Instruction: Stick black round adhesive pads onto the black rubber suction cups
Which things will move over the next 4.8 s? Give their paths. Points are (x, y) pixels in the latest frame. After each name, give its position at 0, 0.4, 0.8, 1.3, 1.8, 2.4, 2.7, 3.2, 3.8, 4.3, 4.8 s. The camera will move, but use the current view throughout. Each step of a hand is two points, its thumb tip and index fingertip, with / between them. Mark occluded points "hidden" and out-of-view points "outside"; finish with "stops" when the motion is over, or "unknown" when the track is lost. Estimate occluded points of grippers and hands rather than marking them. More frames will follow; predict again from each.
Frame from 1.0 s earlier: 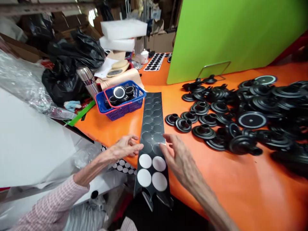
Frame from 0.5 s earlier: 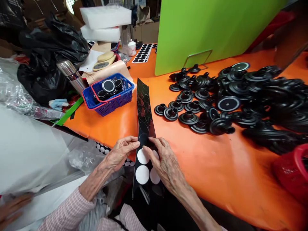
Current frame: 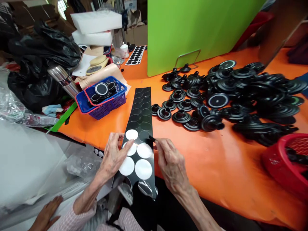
long black adhesive pad sheet: (139, 138) (148, 133) (148, 133) (148, 133) (148, 133) (148, 133) (148, 133) (148, 133) (148, 133) (141, 135) (141, 139)
black rubber suction cup: (164, 114) (164, 114) (164, 114) (164, 112) (165, 138) (167, 144) (167, 144) (165, 145) (163, 146) (188, 134) (188, 134)
black round adhesive pad: (152, 139) (162, 143) (174, 153) (192, 158) (181, 150) (169, 145) (169, 145) (166, 146) (163, 147) (178, 141) (194, 135)
left hand: (135, 139)/(129, 141) (148, 144)/(140, 148) (173, 148)/(166, 148) (171, 112)/(170, 110) (171, 142)/(170, 130) (174, 151)/(174, 136) (172, 151)/(173, 137) (172, 147)/(171, 138) (165, 143)/(162, 135) (136, 155)/(125, 146) (146, 147)/(142, 146)
right hand: (155, 144)/(149, 141) (170, 151)/(163, 145) (182, 153)/(179, 152) (205, 163)/(198, 160) (196, 149)/(190, 152) (183, 146)/(178, 150) (182, 146)/(176, 150) (180, 147)/(177, 150) (176, 147)/(175, 147) (159, 164)/(161, 151) (153, 160)/(155, 146)

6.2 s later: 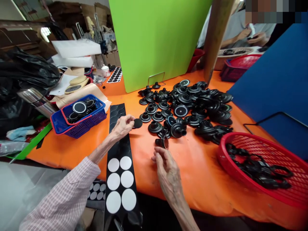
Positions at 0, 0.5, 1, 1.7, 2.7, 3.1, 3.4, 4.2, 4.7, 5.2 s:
long black adhesive pad sheet: (119, 154) (119, 154) (119, 154) (119, 154) (119, 154) (119, 154) (119, 154) (116, 158) (119, 163) (120, 157)
black rubber suction cup: (137, 123) (135, 122) (137, 152) (140, 160) (138, 160) (136, 160) (147, 142) (133, 128) stops
black round adhesive pad: (158, 147) (149, 160) (149, 165) (140, 162) (137, 161) (135, 161) (147, 143) (125, 132) (125, 132) hidden
black round adhesive pad: (108, 152) (108, 152) (108, 152) (108, 152) (108, 152) (108, 152) (108, 152) (107, 159) (123, 152) (149, 154)
left hand: (136, 124)/(137, 124) (138, 121)/(138, 117) (136, 152)/(137, 149) (138, 166)/(141, 150) (137, 161)/(140, 153) (136, 160)/(138, 151) (110, 167)/(104, 164) (113, 162)/(116, 162) (111, 162)/(109, 166) (141, 140)/(140, 138)
right hand: (156, 151)/(154, 148) (156, 160)/(153, 161) (155, 165)/(157, 165) (148, 161)/(147, 164) (146, 161)/(145, 164) (141, 161)/(145, 160) (152, 150)/(154, 151) (116, 161)/(112, 154) (131, 153)/(125, 154) (154, 152)/(153, 157)

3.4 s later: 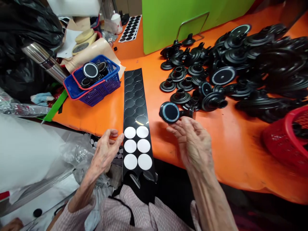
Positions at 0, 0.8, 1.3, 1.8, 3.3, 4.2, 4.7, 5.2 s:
long black adhesive pad sheet: (136, 122) (135, 126) (137, 131) (139, 125) stops
black rubber suction cup: (169, 112) (154, 94) stops
black rubber suction cup: (167, 85) (167, 85) (167, 85) (167, 85) (158, 130) (157, 131) (154, 132) (173, 90)
black round adhesive pad: (171, 112) (145, 98) (145, 98) hidden hidden hidden hidden hidden
black round adhesive pad: (130, 121) (131, 124) (149, 119) (172, 123) (161, 131) (158, 131) (154, 132) (175, 93)
left hand: (127, 134)/(121, 131) (132, 129)/(133, 130) (129, 129)/(126, 133) (166, 107)/(164, 105) (159, 135)/(162, 121) (157, 130)/(159, 122) (154, 129)/(155, 122) (129, 135)/(122, 123)
right hand: (180, 120)/(179, 122) (133, 129)/(129, 122) (152, 122)/(145, 123) (185, 121)/(180, 127) (171, 130)/(168, 133) (167, 129)/(165, 133) (161, 129)/(164, 129) (151, 136)/(155, 128)

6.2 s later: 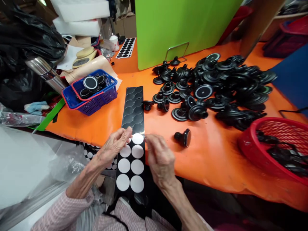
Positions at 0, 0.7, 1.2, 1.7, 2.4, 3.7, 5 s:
black rubber suction cup: (183, 137) (183, 137) (183, 137) (183, 137) (183, 137) (183, 137) (164, 131)
black rubber suction cup: hidden hidden hidden hidden (167, 133) (160, 137) (164, 123)
black round adhesive pad: (141, 135) (188, 150) (186, 153) (194, 161) (181, 142) (160, 138) (163, 123)
left hand: (131, 130)/(128, 137) (184, 114)/(182, 108) (170, 120)/(169, 124) (210, 113)/(206, 109) (172, 138)/(172, 127) (163, 140)/(167, 132) (147, 109)/(152, 104)
right hand: (149, 142)/(141, 139) (199, 153)/(194, 154) (196, 156)/(191, 153) (207, 164)/(200, 165) (194, 140)/(187, 143) (170, 138)/(168, 141) (170, 118)/(165, 115)

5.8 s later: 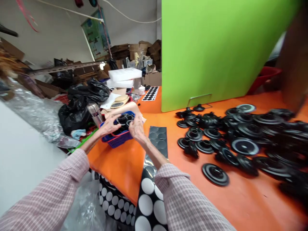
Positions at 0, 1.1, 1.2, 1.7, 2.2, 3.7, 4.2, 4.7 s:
black rubber suction cup: (191, 150) (184, 158) (183, 159) (187, 166) (180, 164) (119, 120) (114, 126) (114, 126)
black rubber suction cup: (215, 174) (215, 174) (215, 174) (215, 174) (208, 199) stops
black rubber suction cup: hidden (223, 152) (221, 156) (225, 170) (225, 170) (235, 164) (197, 161) (186, 158)
black rubber suction cup: hidden hidden hidden (248, 178) (248, 178) (242, 186) (224, 182) (212, 155)
black round adhesive pad: hidden (185, 159) (184, 160) (185, 165) (178, 162) (119, 120) (115, 125) (115, 125)
left hand: (118, 125)/(120, 117) (185, 144)/(186, 145) (184, 143)/(183, 146) (190, 162)/(188, 161) (183, 161)/(182, 159) (120, 115)/(116, 109) (213, 168)/(210, 162) (146, 172)/(142, 166)
right hand: (128, 119)/(127, 114) (230, 162)/(225, 155) (231, 165)/(223, 159) (227, 197)/(222, 179) (206, 205)/(207, 186) (261, 186)/(252, 188) (240, 183)/(233, 188) (185, 227)/(184, 220)

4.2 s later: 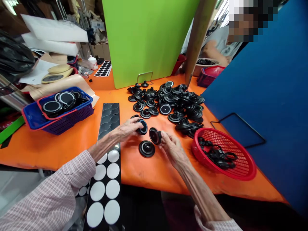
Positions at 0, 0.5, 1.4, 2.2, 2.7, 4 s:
long black adhesive pad sheet: (108, 155) (108, 155) (111, 153) (115, 152) stops
black rubber suction cup: (141, 126) (135, 126) stops
black rubber suction cup: (155, 135) (151, 120) (151, 120) (151, 120) (154, 112) (139, 150)
black round adhesive pad: (103, 146) (103, 146) (110, 145) (133, 146) (165, 149) (141, 151)
left hand: (148, 128)/(147, 124) (99, 147)/(96, 143) (106, 152)/(108, 150) (136, 142)/(131, 145) (156, 120)/(159, 114) (140, 155)/(142, 141)
right hand: (160, 132)/(158, 137) (127, 172)/(129, 169) (108, 148)/(106, 146) (132, 152)/(131, 141) (172, 148)/(166, 153) (150, 151)/(148, 155)

